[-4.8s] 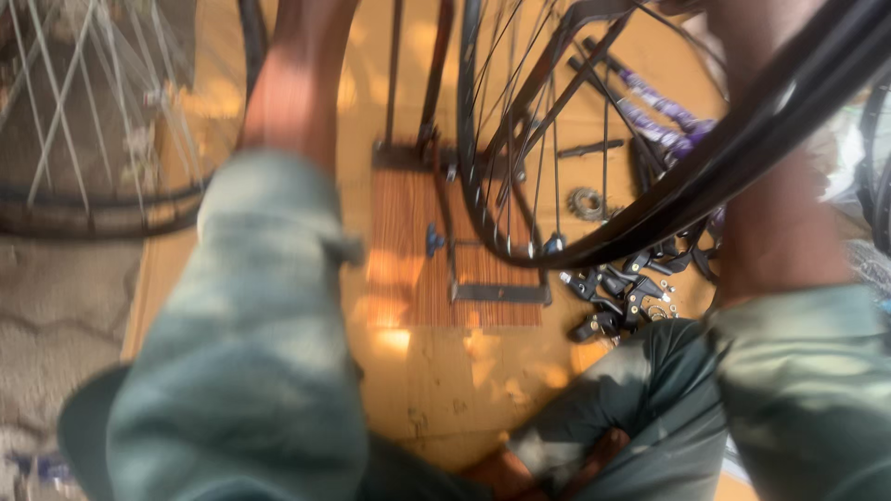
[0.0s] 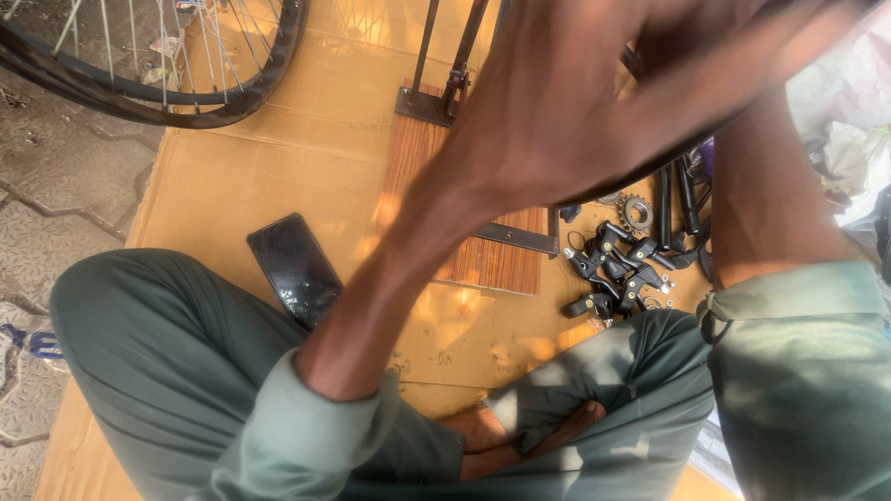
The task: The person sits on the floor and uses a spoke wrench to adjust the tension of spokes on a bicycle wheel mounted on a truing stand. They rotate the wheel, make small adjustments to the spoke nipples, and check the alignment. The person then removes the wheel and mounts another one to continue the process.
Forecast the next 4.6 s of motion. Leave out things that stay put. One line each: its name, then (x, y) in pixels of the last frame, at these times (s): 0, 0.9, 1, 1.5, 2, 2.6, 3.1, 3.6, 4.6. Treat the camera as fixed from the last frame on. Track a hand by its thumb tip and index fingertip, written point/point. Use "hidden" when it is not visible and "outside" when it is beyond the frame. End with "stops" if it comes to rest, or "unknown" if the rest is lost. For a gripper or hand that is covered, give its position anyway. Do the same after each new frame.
black bicycle wheel with black spokes: (654, 84) (691, 41) (687, 50) (572, 80) (578, 65) (638, 36) (647, 47) (642, 43) (671, 6)
round silver spoke wrench: hidden hidden (567, 200) (593, 195) (583, 179) outside hidden hidden hidden
left hand: (755, 80)/(669, 96) (681, 113)/(641, 105) (632, 116)/(596, 102) (489, 216)/(501, 181) (492, 210)/(502, 179) (548, 188)/(555, 153) (574, 173)/(579, 140) (562, 176)/(573, 146) (573, 172)/(589, 133)

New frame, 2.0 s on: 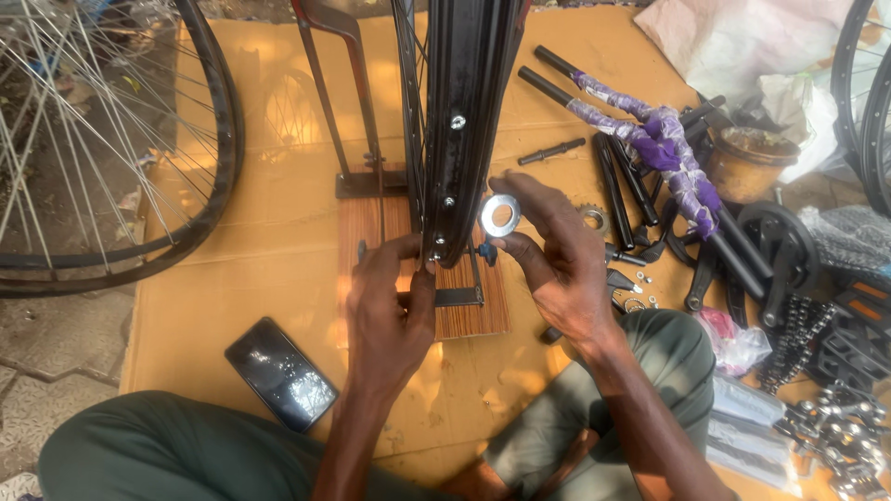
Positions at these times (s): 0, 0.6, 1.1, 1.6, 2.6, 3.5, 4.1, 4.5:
black bicycle wheel with black spokes: (459, 118) (472, 92) (471, 105) (471, 101) (477, 67) (468, 64) (476, 69) (476, 57)
round silver spoke wrench: (500, 214) outside hidden hidden hidden hidden hidden hidden
left hand: (426, 266)/(426, 236) (446, 243)/(440, 210) (453, 227)/(448, 198) (450, 230)/(446, 203) (453, 226)/(454, 189) (462, 207)/(454, 170) (457, 215)/(450, 165) (457, 218)/(452, 169)
right hand: (497, 241)/(509, 178) (470, 44)/outside outside/(505, 5) outside outside outside outside outside

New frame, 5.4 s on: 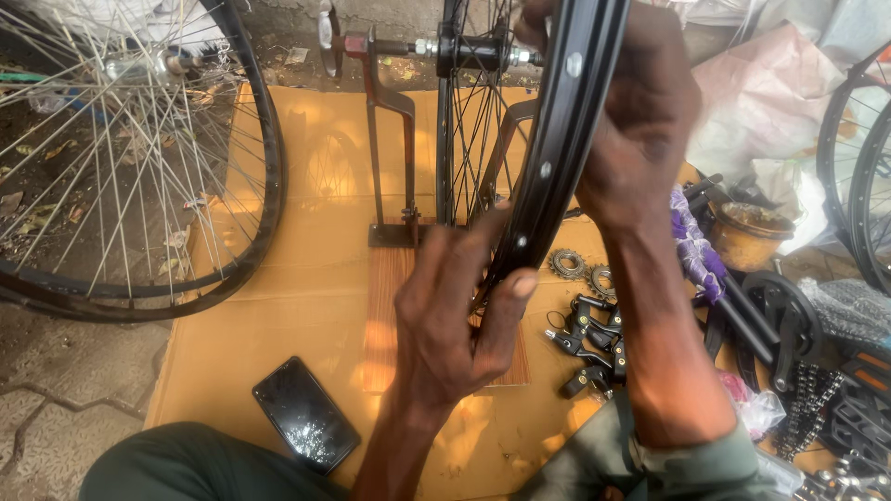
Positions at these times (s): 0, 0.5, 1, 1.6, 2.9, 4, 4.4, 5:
round silver spoke wrench: hidden (543, 58) (541, 51) (540, 44) hidden hidden hidden (536, 89)
left hand: (522, 257)/(500, 209) (511, 262)/(511, 252) (514, 262)/(511, 255) (513, 262)/(502, 231) (515, 257)/(503, 231) (505, 264)/(498, 270) (527, 249)/(484, 222) (510, 261)/(504, 273)
right hand: (587, 58)/(583, 21) (541, 65)/(563, 28) (543, 88)/(576, 84) (563, 78)/(562, 61) (525, 94)/(576, 76) (522, 58)/(572, 66) (565, 71)/(593, 22) (529, 110)/(563, 50)

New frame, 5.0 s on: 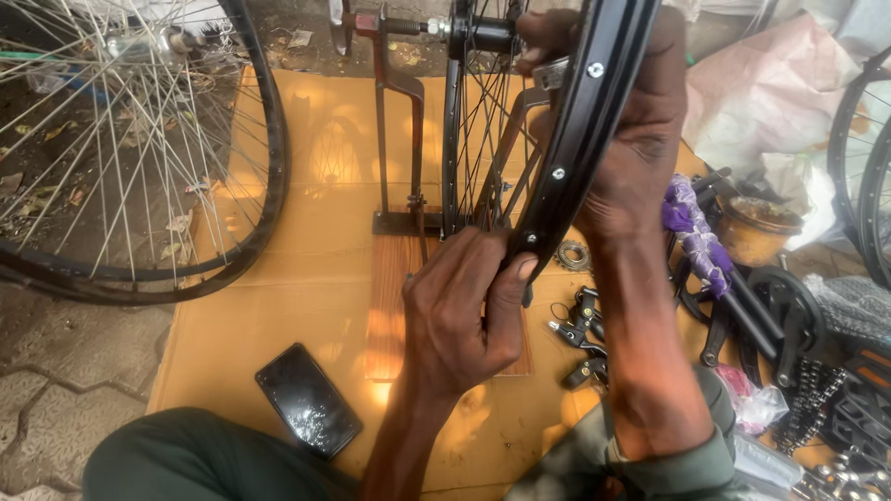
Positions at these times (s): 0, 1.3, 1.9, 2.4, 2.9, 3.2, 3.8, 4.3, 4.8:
black bicycle wheel with black spokes: (543, 125) (544, 111) (543, 118) (542, 124) (544, 127) (544, 113) (527, 115) (529, 113) (544, 106)
round silver spoke wrench: (551, 72) hidden (556, 21) (542, 53) (559, 68) (640, 58) (578, 141) (514, 113) (547, 72)
left hand: (518, 250)/(512, 262) (519, 242)/(516, 199) (519, 245)/(515, 201) (526, 251)/(511, 215) (522, 249)/(516, 255) (531, 233)/(521, 251) (488, 276)/(477, 292) (497, 266)/(485, 281) (516, 243)/(497, 272)
right hand: (544, 94)/(581, 31) (615, 22)/(567, 21) (542, 51)/(586, 28) (553, 66)/(541, 40) (536, 83)/(565, 11) (582, 44)/(606, 35) (546, 164)/(592, 120) (532, 111)/(513, 88) (512, 73)/outside

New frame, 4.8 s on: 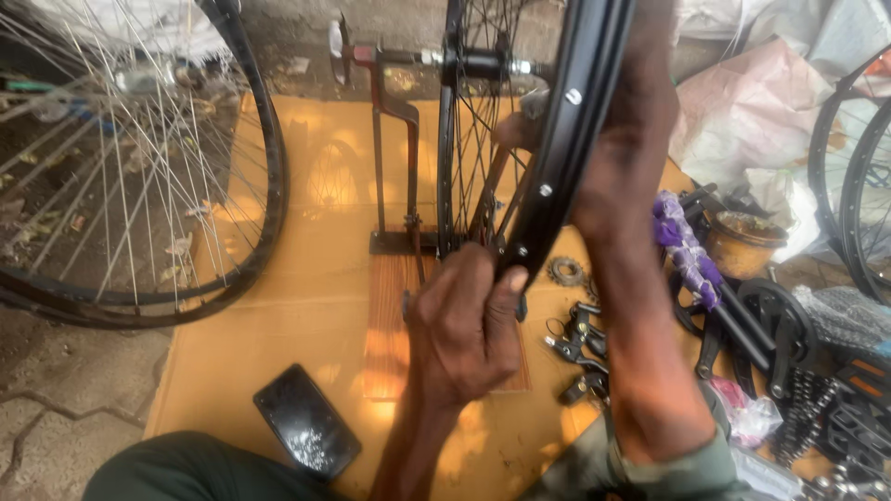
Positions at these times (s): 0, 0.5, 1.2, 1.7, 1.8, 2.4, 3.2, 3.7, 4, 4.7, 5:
black bicycle wheel with black spokes: (532, 132) (529, 137) (531, 131) (531, 132) (533, 136) (528, 139) (529, 144) (524, 180) (514, 199) (500, 248) (507, 252)
round silver spoke wrench: (533, 102) (536, 85) (541, 61) (540, 65) (540, 66) (538, 70) (541, 70) (566, 218) (573, 256) (521, 355) (519, 355)
left hand: (509, 261)/(491, 290) (533, 248)/(500, 240) (516, 250)/(514, 208) (525, 241)/(508, 190) (521, 247)/(487, 184) (513, 254)/(512, 204) (511, 261)/(513, 213) (500, 288)/(501, 235) (429, 292)/(435, 255) (433, 244)/(450, 234) (486, 266)/(472, 250)
right hand: (501, 103)/(559, 33) (563, 65)/(575, 48) (548, 82)/(577, 44) (566, 60)/(592, 46) (570, 74)/(595, 50) (544, 85)/(571, 58) (550, 129)/(578, 112) (555, 139)/(576, 124) (557, 270)/(576, 262) (510, 368)/(525, 361) (507, 368)/(522, 359)

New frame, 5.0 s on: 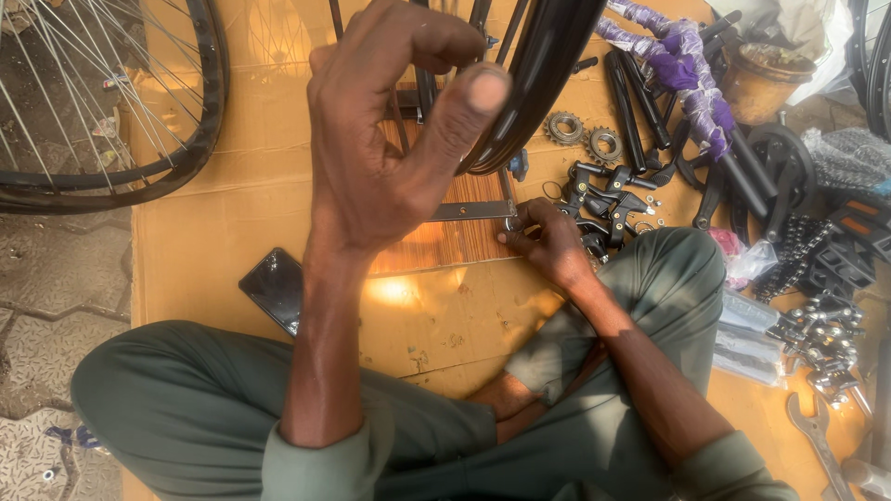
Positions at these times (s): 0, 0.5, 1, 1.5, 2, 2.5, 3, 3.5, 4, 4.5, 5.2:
black bicycle wheel with black spokes: (522, 70) (537, 51) (539, 46) (543, 49) (526, 35) (537, 32) (521, 37) (527, 22) (528, 15) (521, 19) (510, 1)
round silver spoke wrench: (514, 224) (514, 224) (514, 224) (512, 225) (516, 223) (514, 225) (512, 226) (511, 226) (509, 227) (541, 176) hidden
left hand: (499, 86)/(473, 78) (557, 73)/(487, 85) (558, 83)/(499, 93) (537, 112)/(492, 128) (537, 68)/(514, 61) (574, 68)/(532, 48) (524, 130)/(497, 121) (540, 108)/(501, 127) (545, 80)/(512, 106) (488, 139)/(461, 94) (480, 180)/(458, 151)
right hand: (501, 238)/(516, 228) (502, 240)/(513, 227) (501, 240)/(512, 226) (501, 240)/(514, 228) (501, 240)/(513, 225) (499, 240)/(515, 226) (500, 241)/(516, 229) (498, 242)/(512, 227) (498, 243)/(511, 228) (526, 200)/(543, 160) (525, 85)/(543, 4)

